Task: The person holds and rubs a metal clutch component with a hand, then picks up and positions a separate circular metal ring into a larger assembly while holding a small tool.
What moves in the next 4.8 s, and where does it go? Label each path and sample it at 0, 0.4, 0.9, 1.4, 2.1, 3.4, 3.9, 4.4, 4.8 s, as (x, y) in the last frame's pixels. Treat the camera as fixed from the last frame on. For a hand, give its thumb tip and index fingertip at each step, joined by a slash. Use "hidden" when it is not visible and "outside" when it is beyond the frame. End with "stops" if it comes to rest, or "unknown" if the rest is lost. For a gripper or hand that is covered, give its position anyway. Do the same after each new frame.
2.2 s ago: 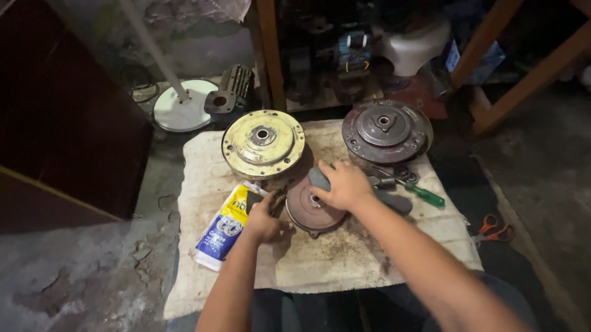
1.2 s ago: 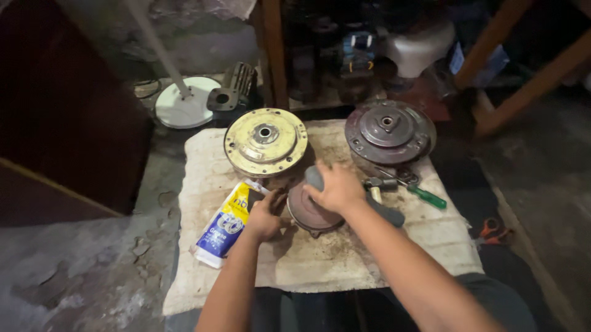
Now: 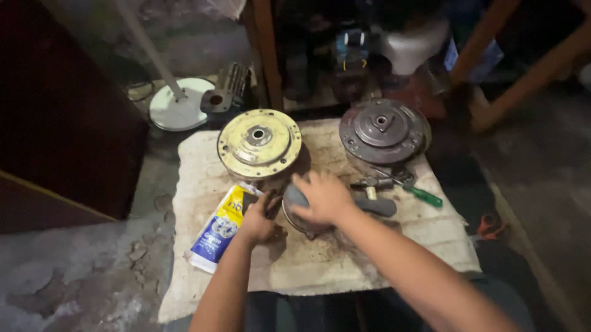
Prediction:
grey sandpaper strip: (351, 200) (350, 203) (351, 205) (352, 194) (310, 192) (304, 185) (330, 206) (311, 206) (314, 219)
right hand: (295, 209)/(297, 176) (294, 212)/(295, 177) (301, 228)/(297, 194) (299, 192)/(309, 162) (298, 202)/(313, 172) (290, 194)/(307, 167) (288, 201)/(300, 171) (293, 214)/(305, 181) (297, 222)/(306, 188)

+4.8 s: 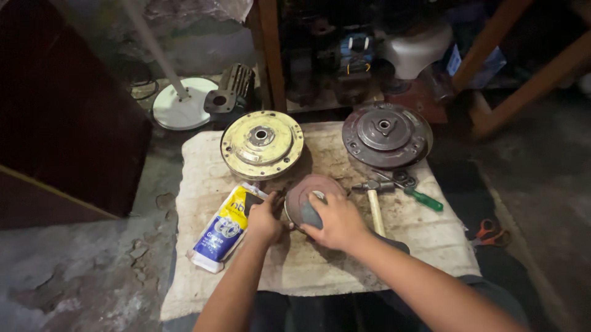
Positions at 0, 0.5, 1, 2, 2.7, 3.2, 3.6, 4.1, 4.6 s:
grey sandpaper strip: (319, 218) (318, 204) (341, 205) (336, 194) (376, 177) stops
small dark sandpaper piece: (252, 203) (254, 202) (255, 201) (253, 199) (258, 196) (285, 189) (278, 191) (282, 195) (282, 195)
thin metal rod tool: hidden hidden hidden (277, 198) (297, 203) (313, 207) (269, 191) (271, 218) (271, 218)
left hand: (292, 227)/(274, 191) (294, 229)/(275, 192) (290, 224)/(274, 190) (291, 223)/(273, 188) (292, 221)/(282, 187) (316, 224)/(318, 190) (283, 192)/(270, 177) (315, 232)/(319, 198) (328, 239)/(320, 197)
right hand: (302, 220)/(311, 186) (306, 218)/(312, 184) (299, 203)/(307, 172) (328, 207)/(331, 178) (363, 186)/(382, 159) stops

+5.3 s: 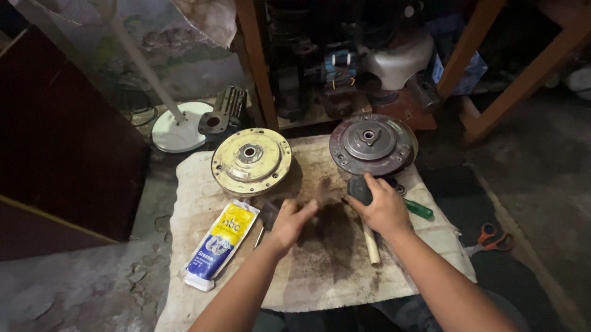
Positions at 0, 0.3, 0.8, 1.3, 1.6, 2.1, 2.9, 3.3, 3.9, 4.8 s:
reddish-brown metal disc: (314, 205) (306, 204) (297, 203) (325, 156) (361, 113) (370, 121) (369, 129) (369, 129) (369, 129) hidden
pale yellow round metal cover: (251, 159) (251, 159) (251, 159) (251, 159) (251, 159) (251, 159) (250, 156) (251, 157) (269, 136) (370, 127)
left hand: (318, 204)/(316, 203) (284, 197)/(302, 194) (292, 199)/(286, 203) (318, 156)/(313, 147) (378, 113)/(380, 90) (386, 145)/(393, 130) (260, 181)/(252, 151) (272, 180)/(246, 134) (298, 170)/(274, 112) (366, 168)/(368, 124)
right hand: (347, 198)/(365, 170) (348, 198)/(365, 171) (347, 198)/(366, 171) (347, 200)/(366, 173) (351, 203)/(363, 173) (354, 200)/(358, 185) (344, 199)/(363, 173) stops

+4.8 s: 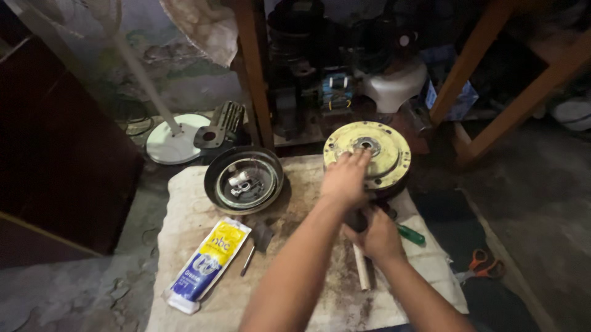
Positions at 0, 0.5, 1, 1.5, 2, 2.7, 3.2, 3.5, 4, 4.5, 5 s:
grey sandpaper strip: (356, 220) (352, 216) (352, 217) (350, 215) (350, 218) (351, 218) (349, 218) (349, 219) (343, 228) (301, 239) (290, 253)
shiny metal ring: (247, 184) (244, 184) (244, 182) (241, 181) (231, 152) (276, 224) (279, 236) (282, 241) (287, 244) (283, 239) (284, 238)
left hand: (362, 195)/(364, 151) (270, 206)/(257, 204) (270, 208)/(253, 203) (260, 212)/(250, 203) (237, 161)/(230, 160) (289, 190)/(280, 191) (306, 187)/(293, 198) (306, 218)/(296, 202) (312, 204)/(300, 202) (303, 195)/(295, 203) (305, 196)/(295, 204)
right hand: (342, 226)/(357, 204) (339, 225)/(357, 197) (339, 226)/(357, 198) (338, 225)/(356, 199) (337, 226)/(356, 198) (339, 228)/(355, 198) (341, 231)/(360, 198) (344, 237)/(357, 202) (341, 248)/(346, 209) (301, 271)/(294, 241) (285, 268)/(282, 245)

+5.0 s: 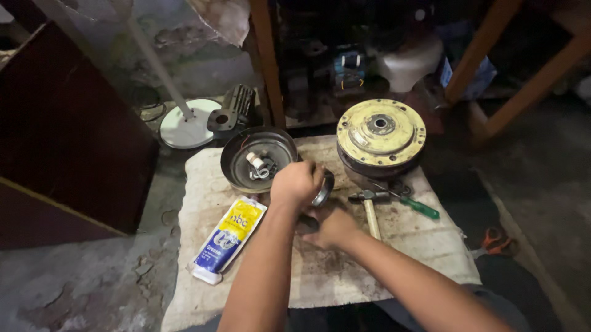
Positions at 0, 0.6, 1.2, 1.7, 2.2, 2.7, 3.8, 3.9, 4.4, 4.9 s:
grey sandpaper strip: (308, 222) (334, 216) (322, 213) (359, 200) (360, 197) (357, 199) (318, 219) (359, 208) (364, 215) (320, 217)
right hand: (304, 236)/(300, 215) (341, 237)/(335, 203) (316, 233)/(317, 212) (337, 219)/(322, 205) (322, 217)/(321, 207) (326, 216)/(317, 206) (312, 229)/(308, 212) (325, 222)/(320, 197) (332, 220)/(316, 206) (315, 227)/(309, 208)

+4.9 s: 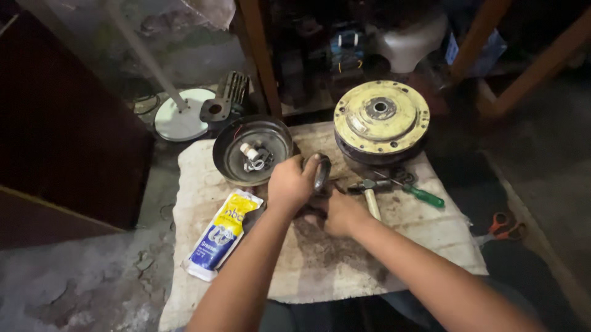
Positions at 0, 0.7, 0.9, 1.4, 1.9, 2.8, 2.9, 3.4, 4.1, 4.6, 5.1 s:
grey sandpaper strip: (316, 208) (315, 213) (318, 209) (324, 196) (357, 194) (362, 205) (316, 202) (359, 210) (335, 221) (360, 188) (388, 188)
shiny metal ring: (318, 178) (321, 174) (323, 173) (322, 175) (318, 166) (317, 169) (319, 172) (325, 169) (323, 172) (323, 169) (329, 168)
left hand: (318, 155)/(306, 168) (327, 154)/(312, 166) (324, 155)/(310, 165) (322, 152)/(309, 167) (315, 178)/(310, 172) (319, 153)/(305, 167) (320, 155)/(306, 166) (328, 160)/(313, 170) (324, 157)/(310, 169) (323, 154)/(310, 165) (334, 158)/(319, 169)
right hand: (311, 220)/(305, 200) (312, 221)/(307, 205) (319, 216)/(309, 205) (313, 214)/(306, 205) (327, 203)/(315, 186) (324, 212)/(311, 199) (307, 217)/(298, 204) (318, 212)/(321, 206) (310, 207)/(306, 197) (336, 212)/(324, 193) (377, 208)/(364, 176)

